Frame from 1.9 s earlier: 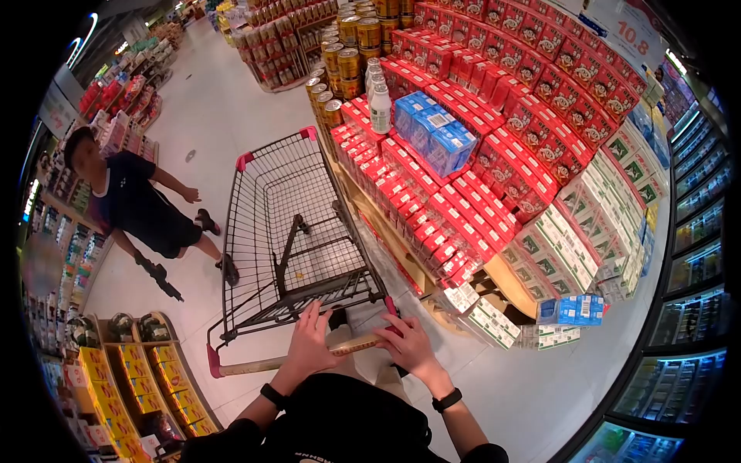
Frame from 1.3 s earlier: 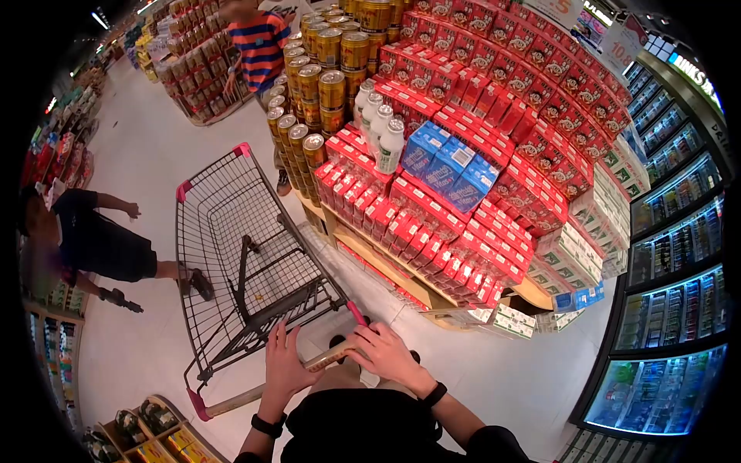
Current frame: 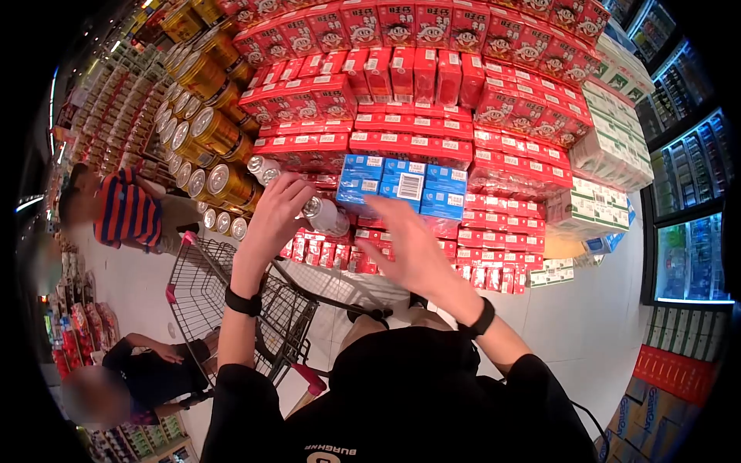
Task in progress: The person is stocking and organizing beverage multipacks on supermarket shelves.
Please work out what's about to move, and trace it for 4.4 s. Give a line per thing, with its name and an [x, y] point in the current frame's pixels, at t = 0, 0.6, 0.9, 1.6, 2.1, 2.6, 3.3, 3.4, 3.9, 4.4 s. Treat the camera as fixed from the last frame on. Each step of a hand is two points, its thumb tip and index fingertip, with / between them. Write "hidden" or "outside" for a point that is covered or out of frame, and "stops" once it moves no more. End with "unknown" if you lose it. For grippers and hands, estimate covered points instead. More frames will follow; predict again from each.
four-pack of white AD milk bottles: [299, 197] [288, 195] [281, 214] [435, 288] [459, 283] [452, 278] [541, 243] [536, 240] [534, 228] [530, 219]
left hand: [302, 220]/[314, 194] [269, 200]/[283, 195] [248, 202]/[277, 187] [396, 300]/[406, 286] [438, 308]/[422, 311] [426, 306]/[428, 284] [504, 244]/[499, 207] [501, 237]/[497, 202] [506, 226]/[498, 184] [491, 279]/[489, 224]
right hand: [366, 244]/[369, 202] [305, 232]/[315, 204] [306, 252]/[306, 224] [494, 248]/[480, 247] [500, 251]/[478, 248] [485, 296]/[486, 274] [537, 269]/[554, 250] [534, 264]/[553, 246] [528, 252]/[551, 235] [528, 260]/[557, 243]

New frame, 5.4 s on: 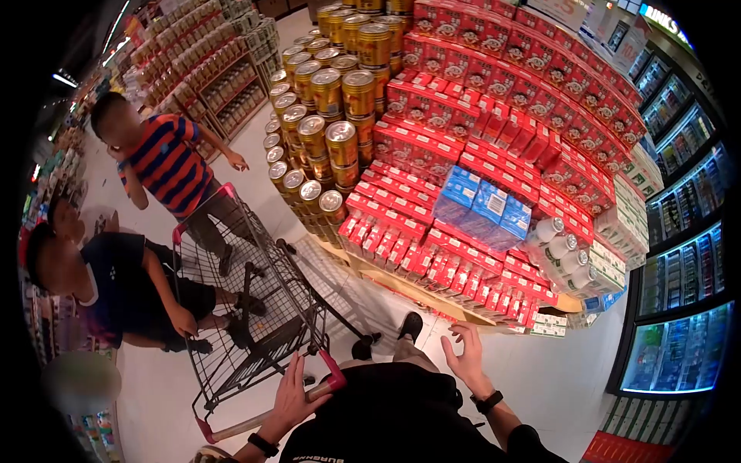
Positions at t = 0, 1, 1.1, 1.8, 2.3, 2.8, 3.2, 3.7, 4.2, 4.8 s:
wire shopping cart with pink corners: [252, 303] [222, 273] [223, 266] [213, 241] [207, 237] [214, 220] [214, 205] [215, 209] [221, 212] [221, 212]
left hand: [329, 399]/[298, 358] [303, 358]/[271, 321] [298, 346]/[268, 310] [259, 224]/[234, 217] [246, 213]/[231, 207] [248, 195]/[238, 191] [233, 246]/[233, 215] [241, 249]/[238, 241] [315, 232]/[315, 210] [455, 214]/[448, 190]
right hand: [442, 340]/[452, 328] [444, 311]/[454, 282] [376, 327]/[372, 296] [269, 315]/[264, 302] [247, 290]/[248, 277] [240, 270]/[247, 258] [236, 258]/[247, 243] [266, 245]/[266, 233] [494, 259]/[520, 251] [497, 251]/[524, 235]

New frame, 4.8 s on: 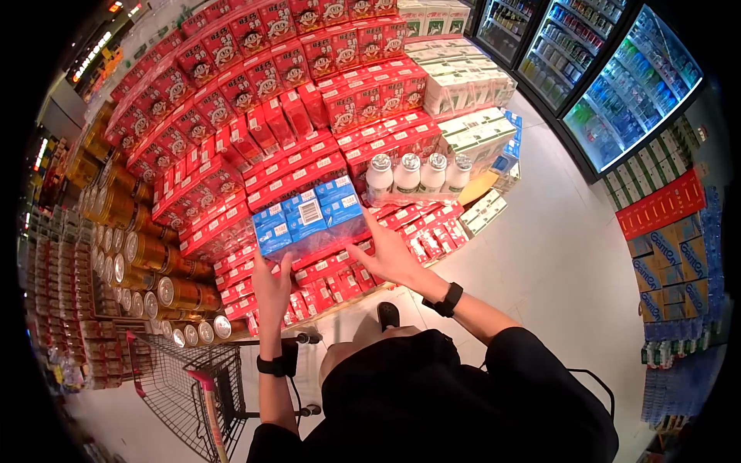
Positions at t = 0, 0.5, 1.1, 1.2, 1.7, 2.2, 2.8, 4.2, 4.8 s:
four-pack of white AD milk bottles: [417, 179] [420, 176] [433, 200] [439, 208] [419, 217] [370, 231] [420, 230] [301, 379] [285, 443]
left hand: [289, 255]/[267, 240] [392, 188]/[371, 151] [384, 210]/[386, 188] [392, 222]/[387, 208] [372, 210]/[350, 176] [317, 218]/[319, 221] [411, 255]/[380, 210] [248, 397]/[269, 382] outside/[261, 452]
right hand: [349, 248]/[360, 205] [456, 194]/[480, 168] [460, 210]/[474, 188] [473, 207]/[486, 193] [449, 245]/[468, 204] [407, 226]/[406, 207] [415, 225]/[379, 239] [311, 342]/[317, 360] [287, 422]/[289, 419]

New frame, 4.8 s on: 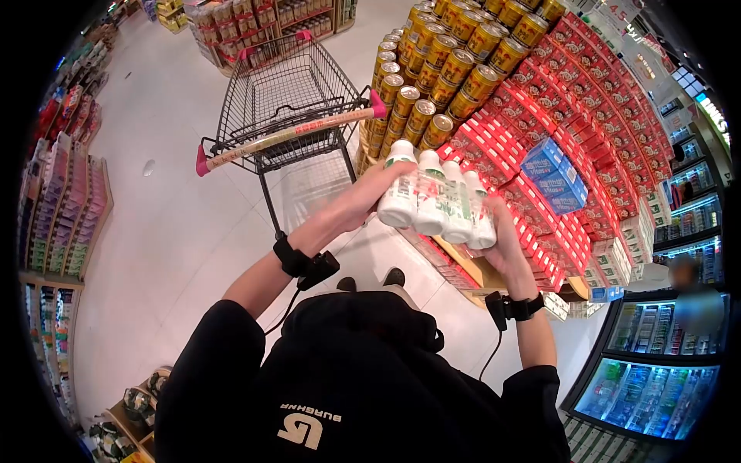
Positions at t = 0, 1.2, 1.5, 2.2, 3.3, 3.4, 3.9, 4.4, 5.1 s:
four-pack of white AD milk bottles: [438, 199] [409, 204] [433, 196] [396, 206] [425, 241] [436, 248] [509, 275] [546, 295] [542, 288]
left hand: [415, 165]/[418, 173] [373, 181]/[394, 192] [397, 175]/[394, 170] [359, 219]/[380, 204] [406, 255]/[404, 225] [410, 264]/[415, 227] [494, 283]/[504, 250] [535, 303]/[546, 275] [536, 288]/[528, 276]
right hand: [488, 194]/[461, 198] [382, 259]/[419, 205] [412, 221]/[452, 200] [373, 237]/[368, 210] [440, 271]/[458, 248] [440, 280]/[457, 250] [510, 293]/[529, 267] [546, 311]/[560, 287] [560, 297]/[553, 282]

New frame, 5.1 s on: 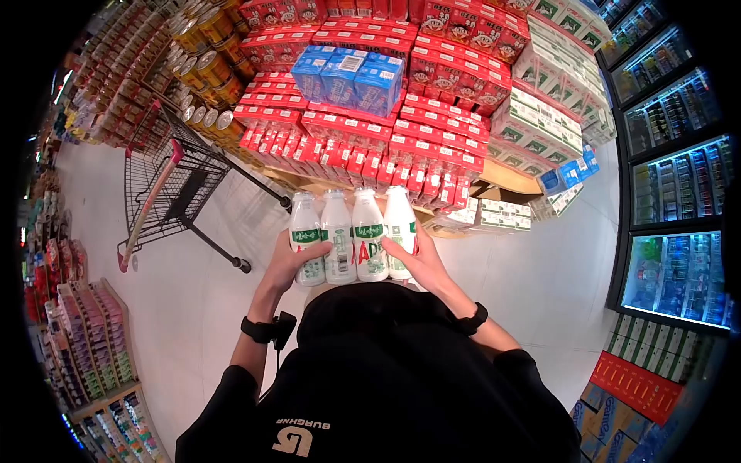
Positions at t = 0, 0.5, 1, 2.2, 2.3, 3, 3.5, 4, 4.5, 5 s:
four-pack of white AD milk bottles: [353, 238] [348, 258] [351, 252] [295, 156] [299, 153] [315, 178] [346, 193] [452, 200] [453, 235] [498, 251]
wire shopping cart with pink corners: [168, 183] [168, 183] [168, 183] [158, 187] [159, 191] [171, 214] [191, 237] [209, 263] [240, 289] [263, 308]
left hand: [327, 247]/[328, 231] [328, 265]/[327, 257] [319, 253]/[318, 240] [157, 217]/[151, 219] [157, 221]/[153, 227] [184, 241]/[180, 260] [213, 264]/[209, 284] [259, 295]/[251, 314] [311, 322]/[296, 339] [357, 331]/[335, 346]
right hand: [386, 241]/[395, 214] [380, 252]/[377, 252] [391, 240]/[376, 240] [303, 168]/[300, 162] [306, 166]/[304, 160] [340, 174]/[327, 170] [391, 172]/[364, 179] [427, 213]/[404, 219] [469, 240]/[434, 245] [527, 237]/[502, 245]

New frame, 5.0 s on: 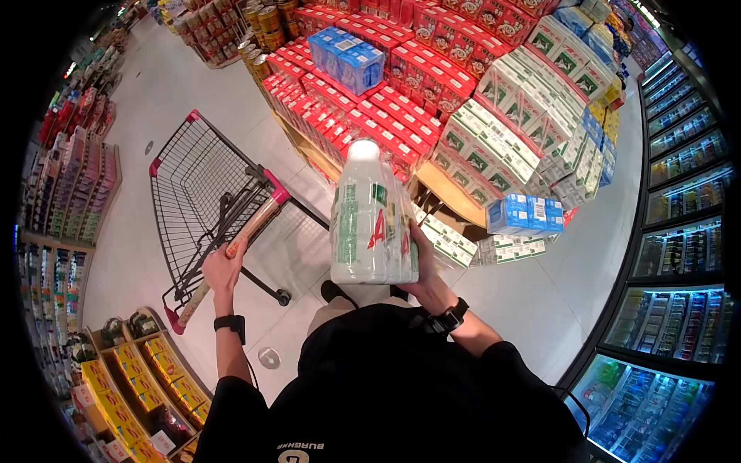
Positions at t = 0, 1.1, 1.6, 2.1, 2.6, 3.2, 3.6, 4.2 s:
four-pack of white AD milk bottles: [373, 218] [438, 255] [478, 281] [564, 303] [605, 272] [579, 286] [560, 281] [527, 275]
wire shopping cart with pink corners: [208, 208] [246, 265] [272, 296] [299, 301] [321, 296] [331, 307] [339, 309] [331, 294]
left hand: [244, 240]/[226, 248] [318, 302]/[297, 318] [359, 336]/[333, 348] [390, 353]/[368, 370] [419, 356]/[402, 373] [443, 355]/[425, 373] [459, 358]/[442, 368] [513, 288]/[489, 270]
right hand: [409, 221]/[381, 216] [469, 252]/[437, 252] [508, 286]/[476, 280] [580, 320]/[589, 283] [601, 297]/[626, 260] [602, 274]/[584, 263] [584, 271]/[565, 263] [554, 276]/[541, 252]

